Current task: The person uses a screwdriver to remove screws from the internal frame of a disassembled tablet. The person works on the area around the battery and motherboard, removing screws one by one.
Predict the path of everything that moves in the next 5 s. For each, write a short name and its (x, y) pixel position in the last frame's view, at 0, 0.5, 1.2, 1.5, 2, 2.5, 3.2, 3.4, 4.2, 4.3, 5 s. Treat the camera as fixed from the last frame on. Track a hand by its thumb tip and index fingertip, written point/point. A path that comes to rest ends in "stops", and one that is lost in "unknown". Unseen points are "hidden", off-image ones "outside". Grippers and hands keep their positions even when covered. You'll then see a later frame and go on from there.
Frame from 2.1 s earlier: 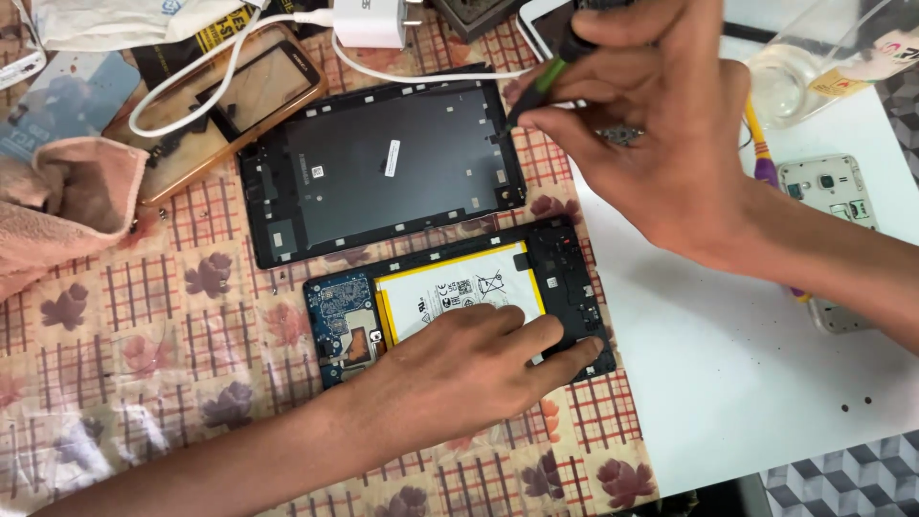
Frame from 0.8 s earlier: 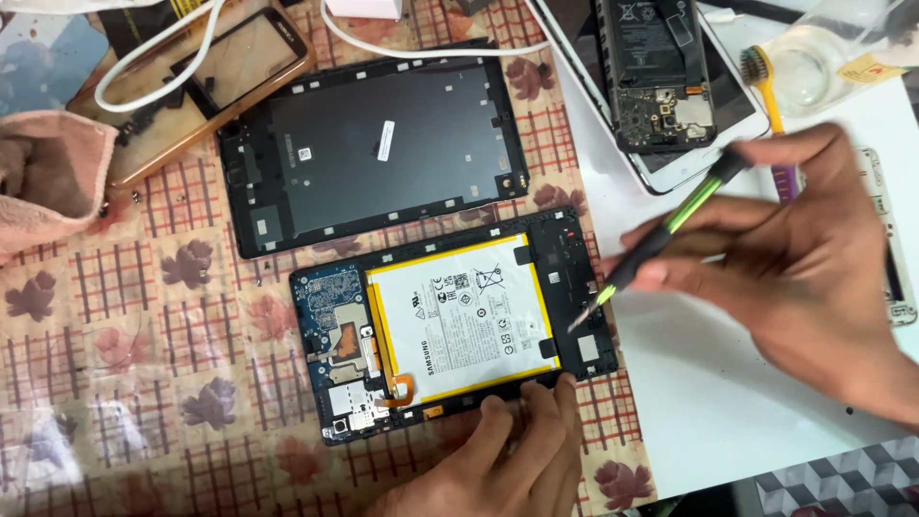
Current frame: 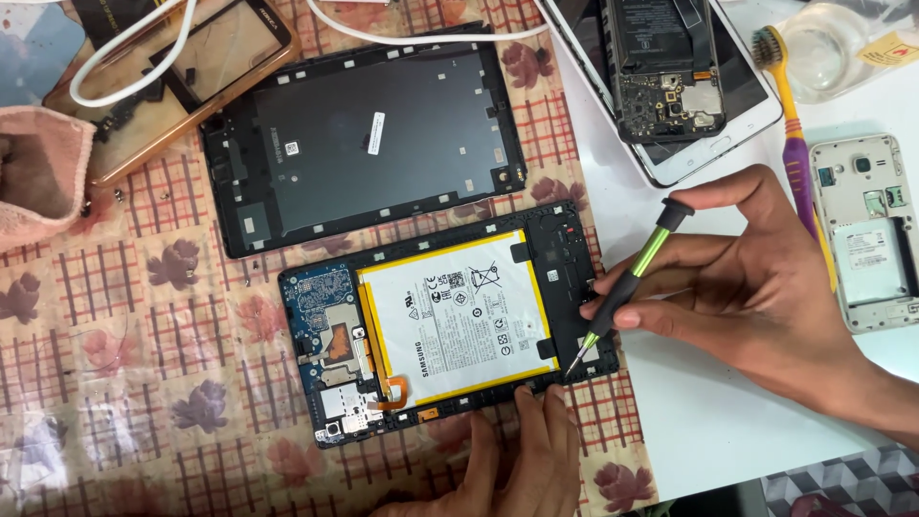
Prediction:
left hand: (538, 444)/(548, 402) (534, 434)/(548, 400) (528, 429)/(546, 402) (526, 429)/(543, 402) (523, 428)/(543, 408) (537, 441)/(541, 410) (532, 439)/(542, 409) (539, 444)/(541, 406) (492, 416)/(547, 413) (488, 415)/(546, 411) (511, 423)/(539, 408)
right hand: (636, 310)/(667, 207) (639, 308)/(666, 202) (641, 310)/(667, 206) (641, 308)/(669, 205) (647, 312)/(669, 205) (650, 311)/(681, 206) (646, 313)/(679, 202) (640, 314)/(675, 207) (646, 312)/(680, 208) stops

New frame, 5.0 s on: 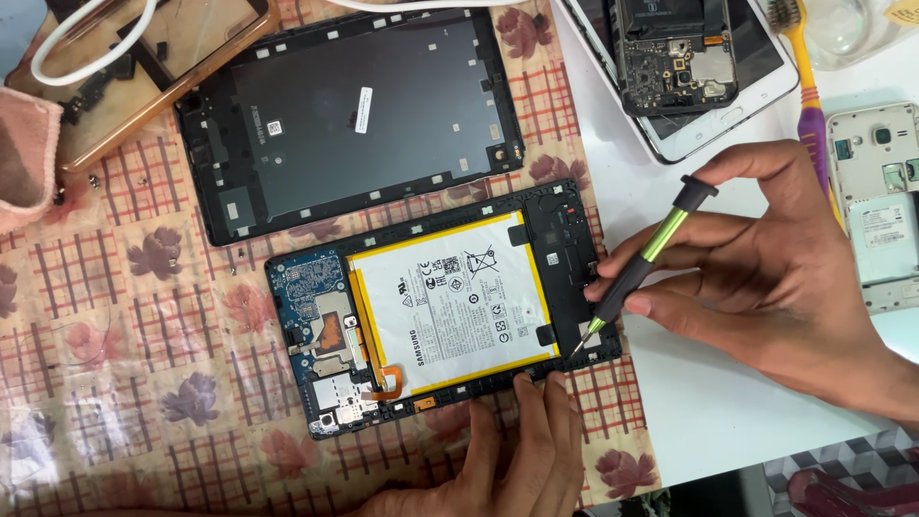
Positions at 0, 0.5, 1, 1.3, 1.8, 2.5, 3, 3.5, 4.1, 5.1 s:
green and black precision screwdriver: (645, 260) (645, 257) (673, 282) (675, 331) (703, 317) (681, 322) (688, 319) (703, 322) (705, 336) (698, 396)
left hand: (510, 407)/(538, 393) (540, 443)/(541, 404) (554, 442)/(539, 397) (553, 445)/(538, 400) (550, 446)/(546, 416) (493, 396)/(535, 332) (504, 390)/(541, 332) (563, 393)/(562, 360) (549, 395)/(549, 381) (533, 390)/(555, 369)
right hand: (652, 296)/(691, 186) (651, 294)/(696, 187) (682, 304)/(751, 222) (655, 371)/(607, 339) (665, 344)/(674, 307) (657, 347)/(735, 239) (656, 347)/(692, 280) (664, 359)/(685, 291) (663, 370)/(669, 311) (738, 411)/(639, 363)

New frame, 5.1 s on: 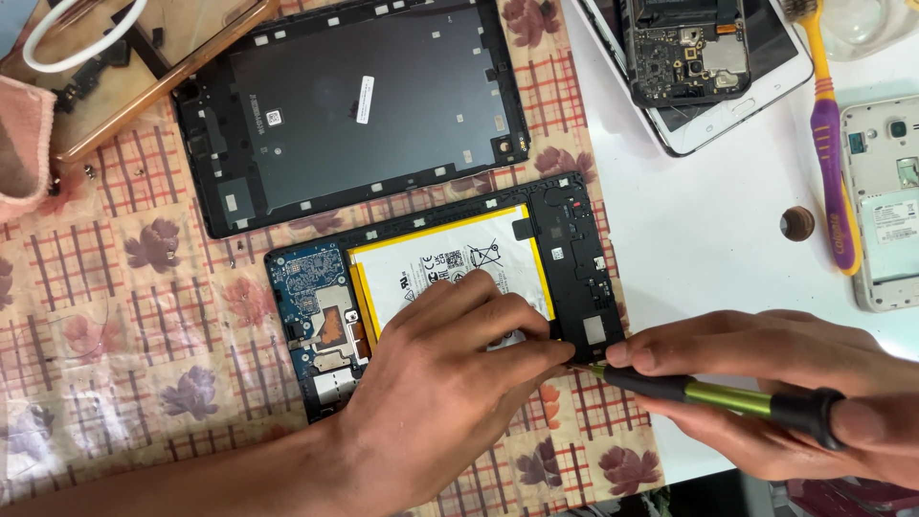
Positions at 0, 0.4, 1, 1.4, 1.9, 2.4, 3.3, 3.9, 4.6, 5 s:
green and black precision screwdriver: (701, 392) (709, 390) (697, 380) (691, 382) (664, 387) (654, 412) (649, 347) (647, 353) (620, 375) (647, 379)
left hand: (534, 384)/(557, 364) (543, 385)/(557, 353) (544, 386)/(554, 359) (546, 388)/(550, 361) (530, 394)/(548, 366) (544, 412)/(542, 356) (500, 369)/(546, 310) (486, 381)/(544, 308) (469, 371)/(519, 329) (470, 385)/(547, 302)
right hand: (741, 407)/(641, 358) (741, 388)/(660, 353) (680, 411)/(645, 335) (678, 406)/(633, 336) (689, 408)/(610, 360) (656, 433)/(584, 361) (692, 319)/(619, 322) (639, 382)/(639, 379) (645, 397)/(626, 378) (680, 412)/(670, 394)

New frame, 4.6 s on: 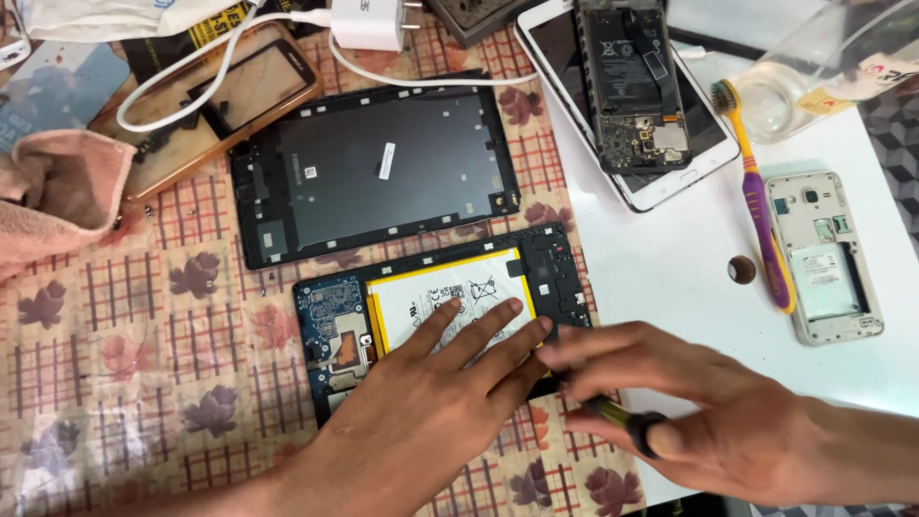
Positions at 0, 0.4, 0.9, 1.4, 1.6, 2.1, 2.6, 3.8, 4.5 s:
green and black precision screwdriver: (609, 409) (633, 413) (629, 375) (576, 80) (559, 83) (561, 80) (573, 72) (719, 233) (715, 222)
left hand: (466, 410)/(514, 370) (467, 424)/(540, 341) (477, 442)/(541, 342) (444, 438)/(538, 341) (461, 415)/(541, 344) (464, 416)/(551, 338) (456, 419)/(547, 347) (456, 424)/(543, 349) (481, 438)/(544, 351)
right hand: (633, 432)/(614, 411) (666, 445)/(654, 425) (651, 405)/(631, 376) (565, 107)/(651, 47) (558, 105)/(636, 50) (558, 105)/(636, 50) (574, 104)/(650, 38) (698, 258)/(681, 240) (679, 254)/(685, 222)

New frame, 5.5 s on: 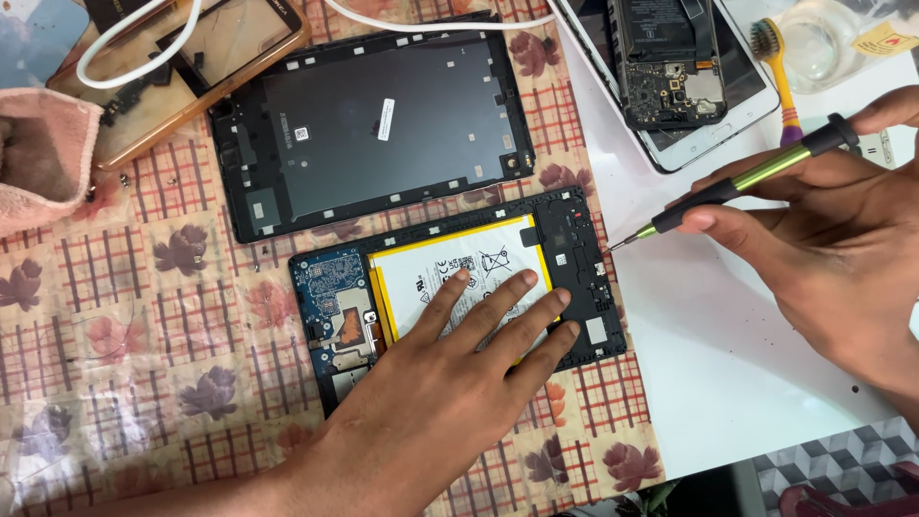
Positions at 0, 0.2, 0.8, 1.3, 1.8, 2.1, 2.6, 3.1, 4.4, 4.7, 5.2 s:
green and black precision screwdriver: (735, 185) (736, 185) (734, 185) (730, 195) (714, 203) (677, 234) (684, 224) (672, 243) (655, 240) (648, 253) (653, 228)
left hand: (489, 399)/(553, 333) (497, 393)/(556, 330) (494, 405)/(555, 332) (491, 411)/(554, 332) (492, 398)/(556, 331) (492, 394)/(557, 328) (491, 397)/(552, 329) (500, 388)/(559, 320) (462, 382)/(568, 278) (468, 374)/(561, 286) (491, 336)/(559, 283)
right hand: (699, 214)/(712, 193) (701, 217)/(715, 194) (699, 217)/(712, 196) (696, 224)/(704, 191) (693, 243)/(682, 193) (704, 254)/(667, 236) (696, 274)/(700, 222) (638, 273)/(705, 215) (655, 266)/(670, 259) (628, 280)/(673, 252) (654, 261)/(701, 190)

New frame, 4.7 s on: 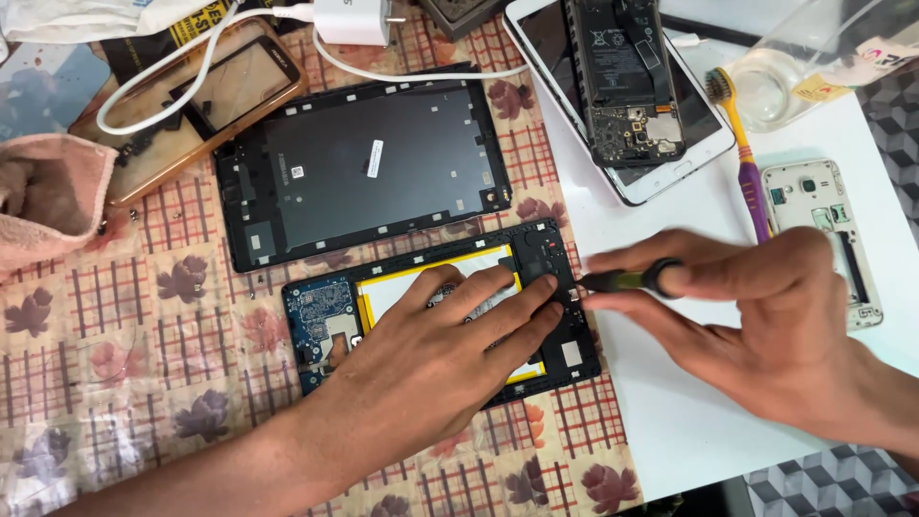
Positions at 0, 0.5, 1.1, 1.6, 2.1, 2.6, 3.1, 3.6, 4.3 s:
green and black precision screwdriver: (625, 280) (630, 255) (506, 40) (490, 35) (609, 63) (711, 233) (685, 255) (685, 256) (693, 261)
left hand: (459, 399)/(546, 312) (480, 361)/(544, 309) (498, 371)/(550, 308) (507, 372)/(552, 313) (506, 373)/(554, 311) (502, 373)/(550, 323) (510, 375)/(556, 330) (510, 377)/(555, 332) (503, 377)/(556, 331)
right hand: (609, 306)/(645, 279) (633, 287)/(671, 221) (506, 72)/(567, 3) (496, 58)/outside (596, 96)/outside (694, 271)/(689, 240) (673, 294)/(690, 232) (668, 300)/(675, 261) (671, 311)/(662, 270)

